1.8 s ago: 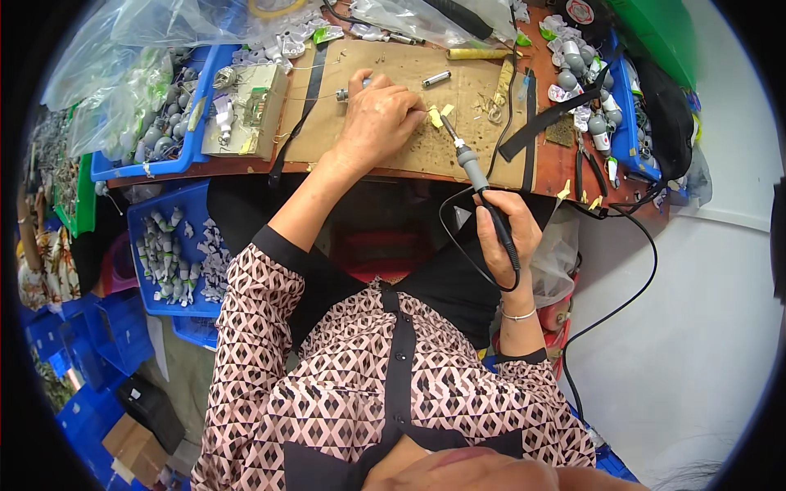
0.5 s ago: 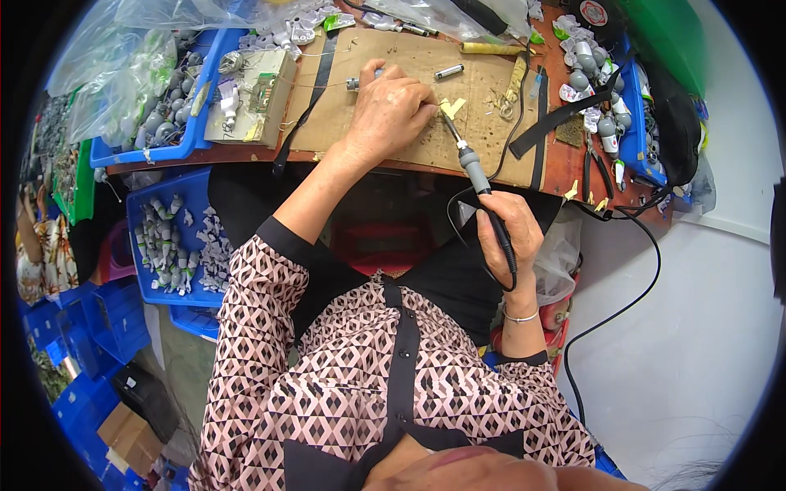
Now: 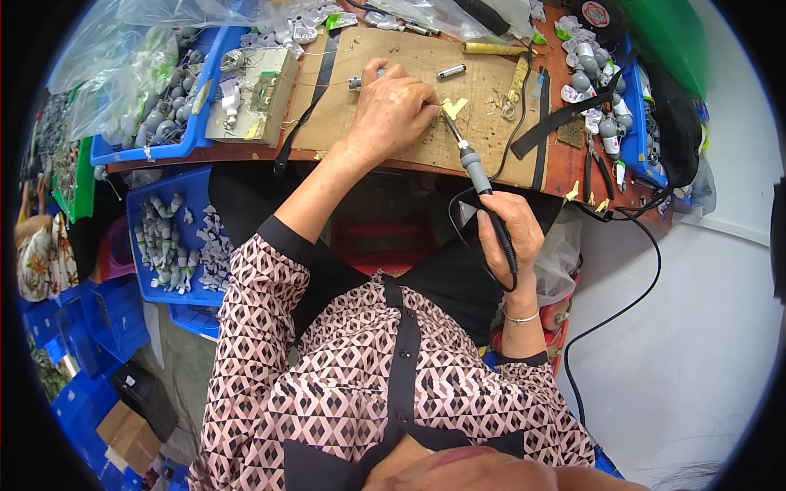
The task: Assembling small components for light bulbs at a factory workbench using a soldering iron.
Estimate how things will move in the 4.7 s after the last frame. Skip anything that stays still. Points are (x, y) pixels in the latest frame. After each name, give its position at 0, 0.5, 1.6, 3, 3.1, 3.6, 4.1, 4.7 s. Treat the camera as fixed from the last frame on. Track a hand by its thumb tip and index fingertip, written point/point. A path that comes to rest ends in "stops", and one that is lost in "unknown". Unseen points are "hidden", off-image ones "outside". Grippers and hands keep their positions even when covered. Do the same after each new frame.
soldering iron with gray and black handle: hidden hidden (481, 180) (480, 181) (481, 181) (484, 180) (526, 170) (525, 168)

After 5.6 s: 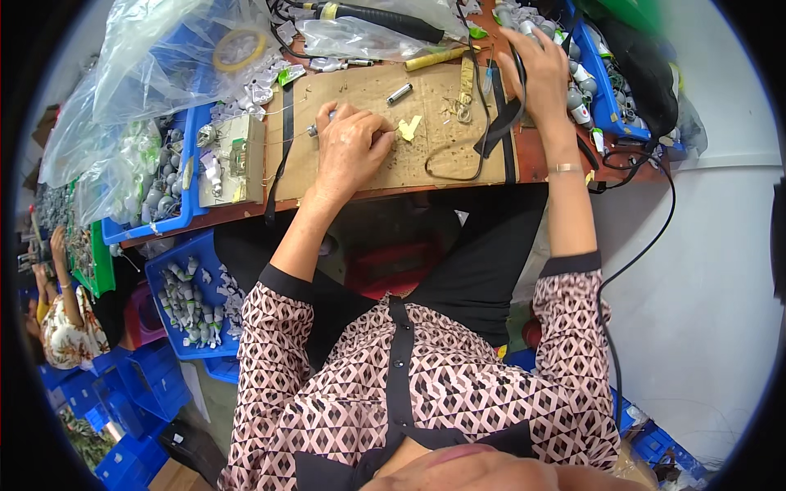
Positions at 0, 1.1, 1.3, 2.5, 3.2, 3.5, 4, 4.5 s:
soldering iron with gray and black handle: (512, 47) (490, 33) stops
right hand: (506, 52)/(508, 29) (422, 135)/(419, 125) (410, 135)/(415, 127) (411, 128)/(418, 126) (409, 131)/(414, 126) (404, 135)/(409, 128) (395, 136)/(401, 130) (403, 132)/(408, 127)

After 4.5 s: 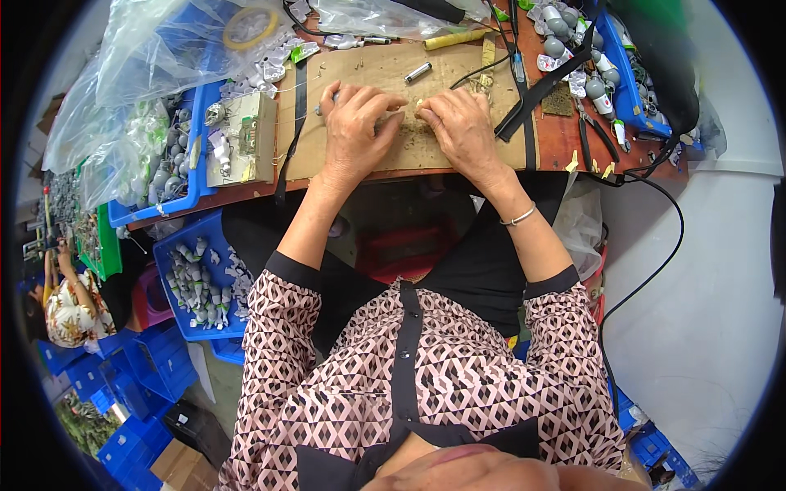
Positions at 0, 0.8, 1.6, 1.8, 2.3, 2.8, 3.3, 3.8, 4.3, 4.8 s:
left hand: (397, 115)/(399, 104) (409, 117)/(405, 113) (401, 127)/(395, 108) (401, 123)/(398, 106) (412, 117)/(407, 112) (413, 120)/(407, 115) (405, 125)/(395, 108) (397, 120)/(392, 114) stops
right hand: (420, 113)/(426, 109) (428, 113)/(432, 107) (429, 118)/(435, 114) (429, 122)/(435, 113) (430, 127)/(429, 116) (448, 136)/(427, 114) (423, 118)/(423, 111) (414, 111)/(409, 96) (401, 116)/(407, 109) (407, 112)/(412, 109)

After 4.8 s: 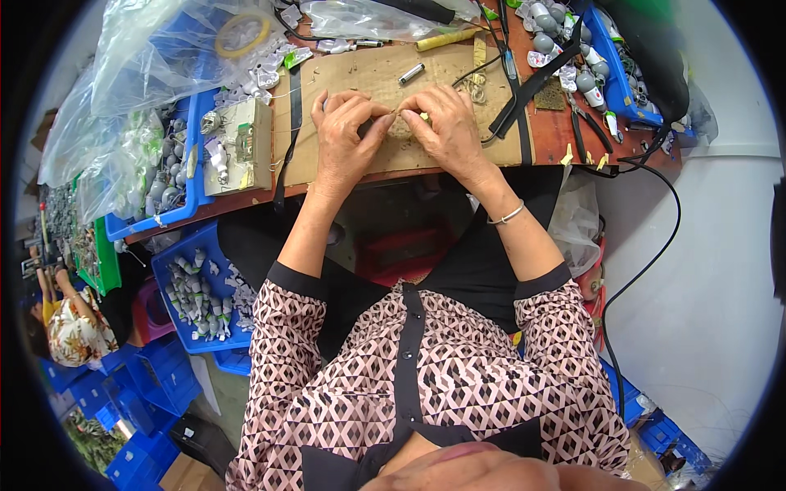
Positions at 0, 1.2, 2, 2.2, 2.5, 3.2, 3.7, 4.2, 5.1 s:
soldering iron with gray and black handle: (504, 15) outside (581, 36) (572, 100) (541, 115) (576, 155) (563, 160) (561, 171) (577, 174)
right hand: (403, 113)/(408, 110) (504, 7)/(506, 2) (562, 62)/(566, 50) (579, 116)/(575, 112) (565, 133)/(555, 119) (557, 181)/(565, 158) (548, 173)/(560, 158) (545, 185)/(548, 176) (583, 181)/(579, 170)

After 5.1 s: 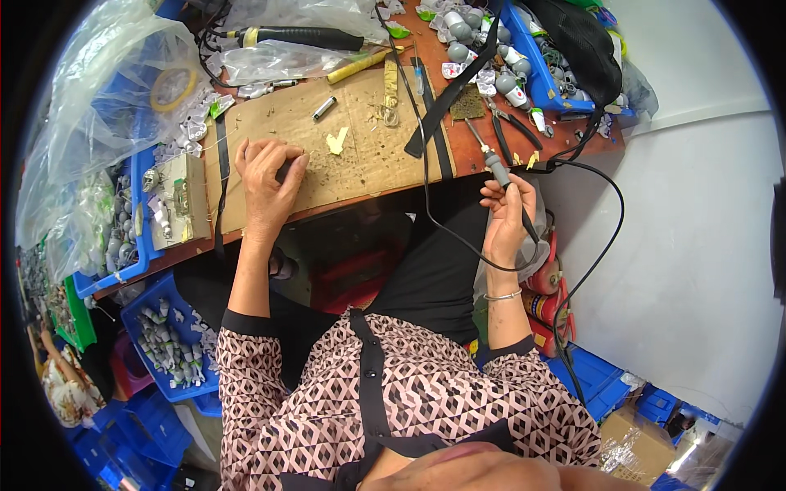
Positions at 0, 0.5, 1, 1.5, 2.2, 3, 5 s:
soldering iron with gray and black handle: (502, 178) (505, 168) (328, 105) (319, 111) (316, 111) (315, 109) (385, 198)
left hand: (304, 158)/(297, 159) (315, 157)/(310, 155) (324, 157)/(316, 155) stops
right hand: (513, 183)/(508, 172) (501, 186)/(505, 173) (344, 100)/(336, 99) (333, 104)/(326, 103) (329, 107)/(322, 102) (329, 108)/(322, 101) (397, 218)/(390, 202)

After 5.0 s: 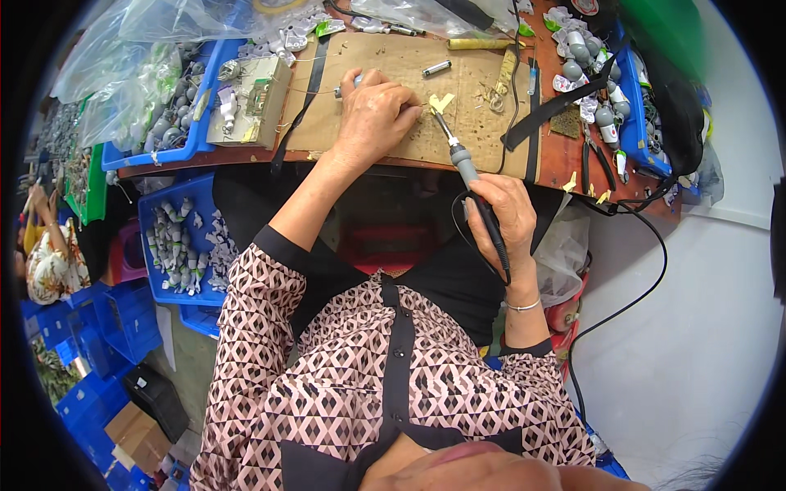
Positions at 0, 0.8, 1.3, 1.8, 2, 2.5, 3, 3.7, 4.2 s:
soldering iron with gray and black handle: (469, 176) (467, 174) (466, 173) (466, 172) (465, 172) (467, 172) (466, 172) (471, 177) (493, 163)

